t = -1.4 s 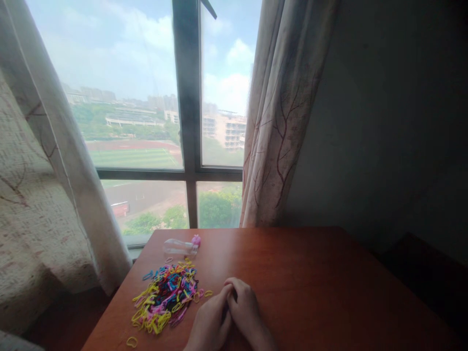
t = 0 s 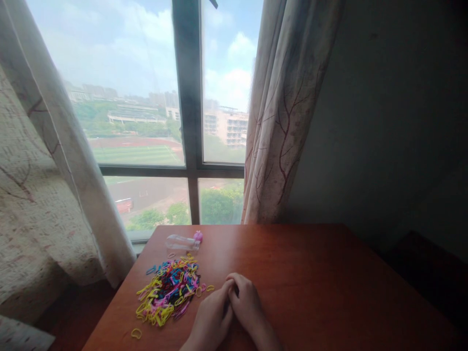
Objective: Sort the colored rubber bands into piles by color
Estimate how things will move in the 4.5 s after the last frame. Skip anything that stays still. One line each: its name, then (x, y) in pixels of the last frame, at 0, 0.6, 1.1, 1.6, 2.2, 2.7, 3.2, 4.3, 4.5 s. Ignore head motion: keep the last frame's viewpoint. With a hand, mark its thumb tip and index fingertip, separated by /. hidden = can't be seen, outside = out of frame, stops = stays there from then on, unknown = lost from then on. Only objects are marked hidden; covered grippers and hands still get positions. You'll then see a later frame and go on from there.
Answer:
pile of colored rubber bands: (170, 289) (170, 289) (170, 289) (170, 289) (170, 289) (170, 289) (170, 289) (181, 294) (189, 294)
left hand: (228, 305)/(237, 284) (228, 305)/(237, 285) (228, 304)/(237, 292) (228, 305)/(237, 288) (229, 306)/(237, 292) (228, 307)/(238, 288) (154, 272)/(154, 265) (183, 280)/(189, 268) (194, 283)/(200, 274)
right hand: (233, 288)/(224, 285) (233, 287)/(224, 286) (233, 289)/(224, 287) (233, 289)/(223, 287) (233, 290)/(224, 288) (233, 289)/(224, 286) (231, 282)/(224, 281) (188, 272)/(185, 267) (197, 275)/(193, 273)

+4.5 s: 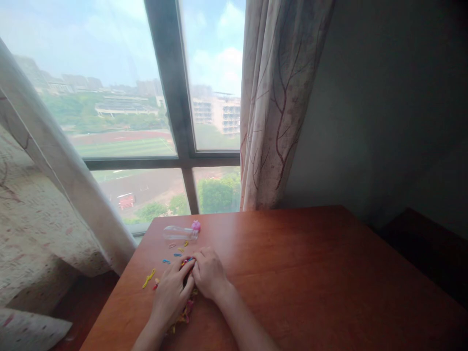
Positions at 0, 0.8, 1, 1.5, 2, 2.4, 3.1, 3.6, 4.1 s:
pile of colored rubber bands: (188, 283) (236, 281) (245, 282) (232, 291) (224, 297) (228, 297) (222, 298) (227, 297) (222, 299)
left hand: (193, 272)/(199, 263) (243, 279)/(250, 271) (251, 280)/(258, 272) (187, 262)/(186, 252) (196, 271)/(200, 261) (222, 279)/(228, 265) (173, 284)/(165, 279) (216, 294)/(222, 279) outside/(167, 327)
right hand: (195, 264)/(191, 262) (247, 268)/(238, 269) (254, 265)/(245, 268) (251, 262)/(244, 254) (230, 275)/(221, 277) (237, 271)/(227, 271) stops

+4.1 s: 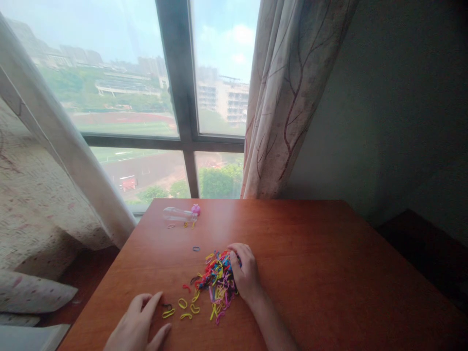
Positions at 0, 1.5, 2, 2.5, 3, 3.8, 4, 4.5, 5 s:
left hand: (161, 321)/(163, 300) (177, 308)/(182, 311) (181, 258)/(181, 247) (187, 232)/(185, 225) (200, 240)/(208, 236) (203, 231)/(204, 237) (205, 243)/(207, 248) (194, 250)/(199, 250) (203, 271)/(209, 275)
right hand: (234, 253)/(227, 251) (240, 249)/(233, 248) (229, 263)/(220, 257) (257, 246)/(249, 242) (250, 268)/(237, 262) (256, 260)/(246, 252) stops

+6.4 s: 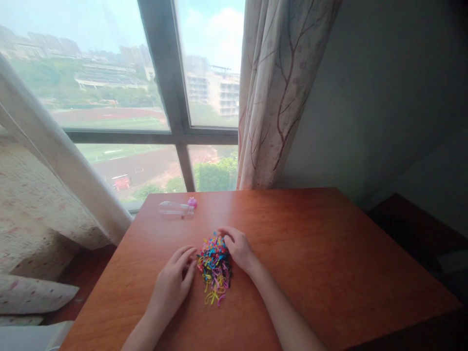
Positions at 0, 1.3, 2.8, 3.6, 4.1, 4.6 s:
left hand: (195, 262)/(199, 253) (209, 277)/(203, 257) (207, 289)/(208, 285) (214, 281)/(211, 281) (185, 247)/(186, 240) (184, 247)/(185, 239)
right hand: (226, 238)/(216, 232) (224, 307)/(231, 278) (242, 262)/(236, 262) (231, 249)/(224, 249) (211, 232)/(214, 223) (243, 253)/(236, 254)

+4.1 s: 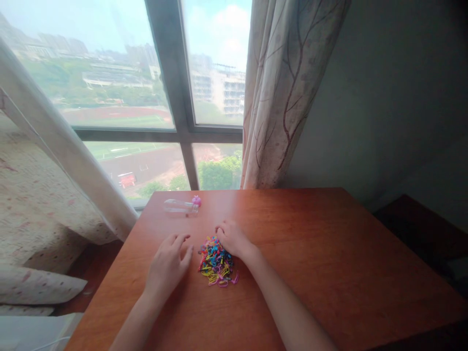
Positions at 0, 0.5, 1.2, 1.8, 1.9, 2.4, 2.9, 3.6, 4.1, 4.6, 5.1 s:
clear plastic bottle: (181, 206) (181, 206) (181, 206) (181, 206) (181, 206) (172, 222) (200, 222) (220, 220) stops
pink bottle cap: (197, 201) (197, 201) (197, 201) (197, 201) (197, 201) (194, 203) (230, 209) (229, 206) (228, 210) stops
left hand: (190, 245)/(191, 238) (189, 245)/(189, 237) (192, 249)/(193, 245) (176, 218)/(178, 203) (177, 213)/(181, 199) (166, 225)/(170, 213) (195, 227)/(197, 215) (208, 225)/(219, 211) (203, 231)/(213, 211) (209, 228)/(213, 213) (209, 227)/(212, 211)
right hand: (216, 230)/(218, 222) (247, 252)/(241, 253) (240, 277)/(238, 279) (243, 241)/(237, 237) (235, 230)/(230, 222) (196, 208)/(190, 203) (231, 203)/(229, 212) (230, 211)/(227, 204) (250, 211)/(249, 206) (257, 229)/(255, 224) (254, 230)/(252, 224)

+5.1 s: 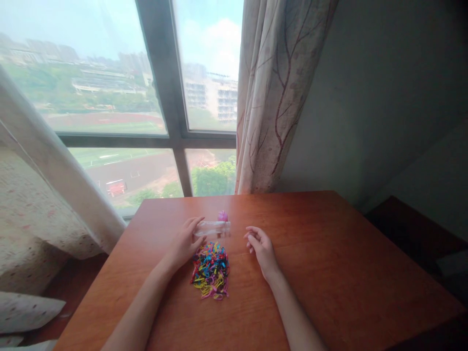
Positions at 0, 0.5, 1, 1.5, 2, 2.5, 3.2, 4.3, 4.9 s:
left hand: (203, 235)/(206, 218) (203, 234)/(204, 217) (194, 262)/(192, 258) (201, 300)/(201, 299) (202, 294)/(207, 291) (191, 288)/(193, 279) (202, 295)/(206, 284) (210, 286)/(216, 280) (193, 278)/(196, 265)
right hand: (249, 237)/(247, 231) (248, 237)/(246, 231) (245, 257)/(244, 251) (236, 294)/(231, 294) (220, 269)/(218, 256) (217, 289)/(203, 290) (226, 290)/(221, 281) (238, 275)/(230, 269) (233, 276)/(224, 276)

